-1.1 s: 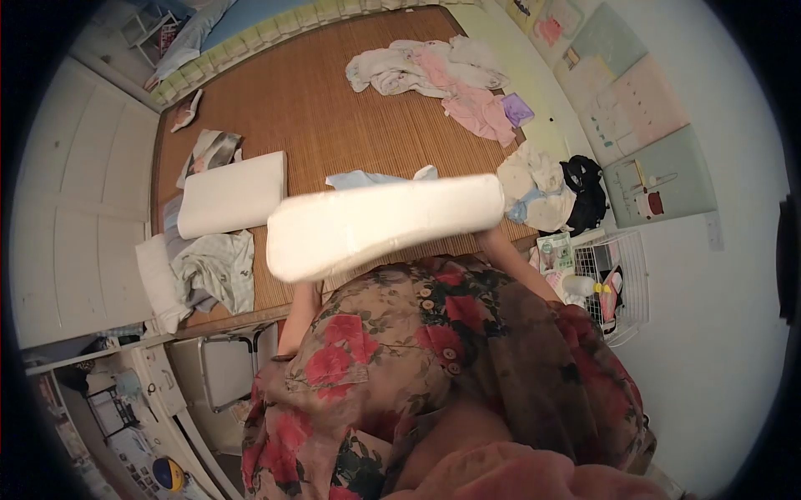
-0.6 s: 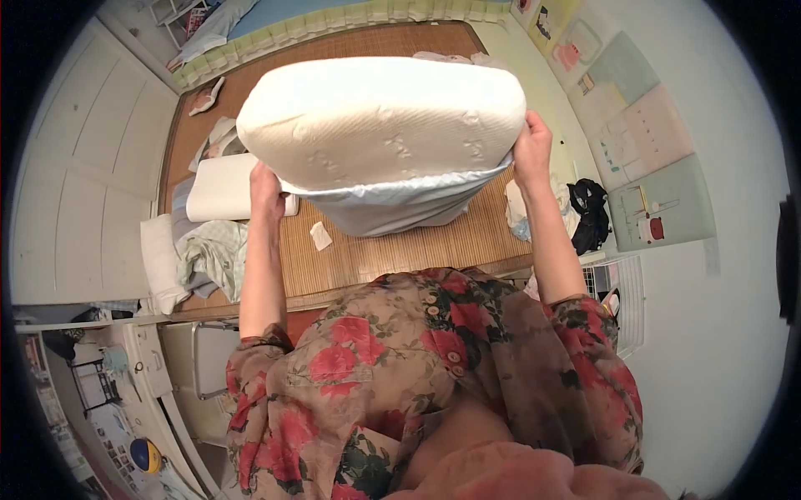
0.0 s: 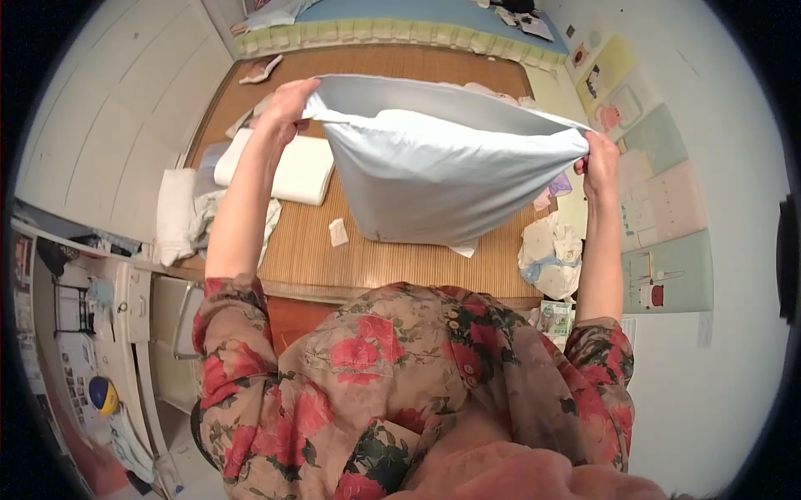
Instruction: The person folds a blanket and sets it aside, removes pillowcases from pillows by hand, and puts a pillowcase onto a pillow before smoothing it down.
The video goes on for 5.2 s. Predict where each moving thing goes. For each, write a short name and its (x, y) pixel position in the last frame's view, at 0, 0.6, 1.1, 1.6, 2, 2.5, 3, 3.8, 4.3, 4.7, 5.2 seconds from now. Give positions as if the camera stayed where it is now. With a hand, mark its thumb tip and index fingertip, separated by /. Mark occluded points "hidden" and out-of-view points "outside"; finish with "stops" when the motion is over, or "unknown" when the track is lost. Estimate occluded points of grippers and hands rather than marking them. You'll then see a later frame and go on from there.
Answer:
white foam pillow: (419, 124) (409, 183) (419, 181) (433, 180) (444, 224) (446, 226) hidden hidden hidden hidden hidden
light blue pillowcase with script lettering: (432, 169) (437, 201) (440, 190) (444, 194) (446, 228) (458, 242) (433, 260) (431, 257) (440, 256) (429, 184) (405, 162)
left hand: (317, 80)/(321, 90) (338, 168)/(311, 125) (380, 186)/(389, 174) (390, 212)/(387, 199) (445, 278)/(438, 259) (448, 296)/(450, 291) (393, 287)/(394, 283) (350, 212)/(347, 218) (374, 292)/(368, 253) (388, 179)/(377, 174) (357, 274)/(348, 277)
right hand: (587, 129)/(577, 135) (579, 160)/(568, 154) (583, 155)/(573, 149) (582, 173)/(573, 165) (583, 168)/(574, 161) (489, 244)/(481, 231) (522, 253)/(529, 249) (509, 218)/(507, 221) (530, 279)/(528, 262) (491, 210)/(496, 199) (481, 254)/(484, 257)

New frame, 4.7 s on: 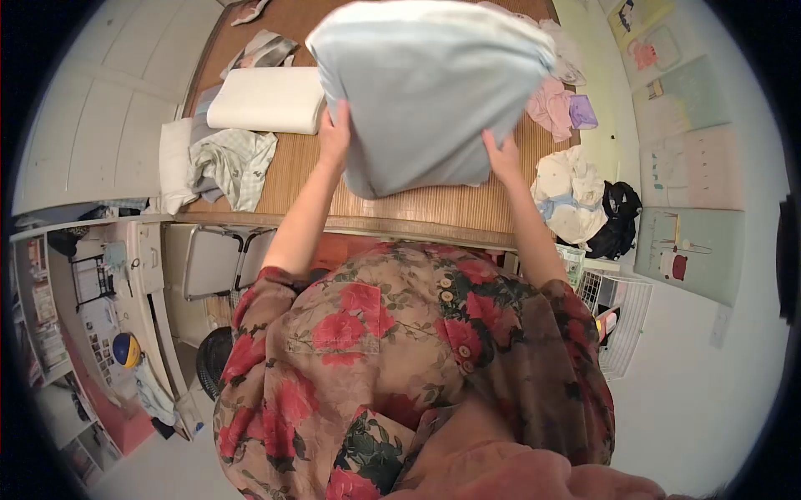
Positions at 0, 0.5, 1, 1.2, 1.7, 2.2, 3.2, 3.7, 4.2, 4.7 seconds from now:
light blue pillowcase with script lettering: (423, 106) (399, 83) (392, 95) (388, 96) (392, 112) (398, 118) (430, 129) (423, 132) (423, 132) (423, 163)
bundle of pink and white clothes: (554, 81) (554, 81) (554, 81) (554, 81) (554, 81) (554, 81) (554, 81) (498, 43) (442, 61) (421, 66)
left hand: (349, 105)/(344, 101) (346, 205)/(339, 207) (352, 142)/(354, 153) (350, 145)/(350, 155) (354, 173)/(346, 177) (358, 189)/(365, 193) (415, 106)/(410, 90) (413, 114)/(409, 99) (413, 109)/(410, 96) (378, 122)/(361, 108)
right hand: (482, 136)/(493, 124) (485, 184)/(488, 188) (452, 121)/(457, 126) (442, 138)/(447, 142) (434, 140)/(443, 140) (430, 145)/(441, 145) (505, 98)/(518, 89) (504, 50)/(516, 31) (405, 68)/(404, 63) (510, 141)/(520, 138)

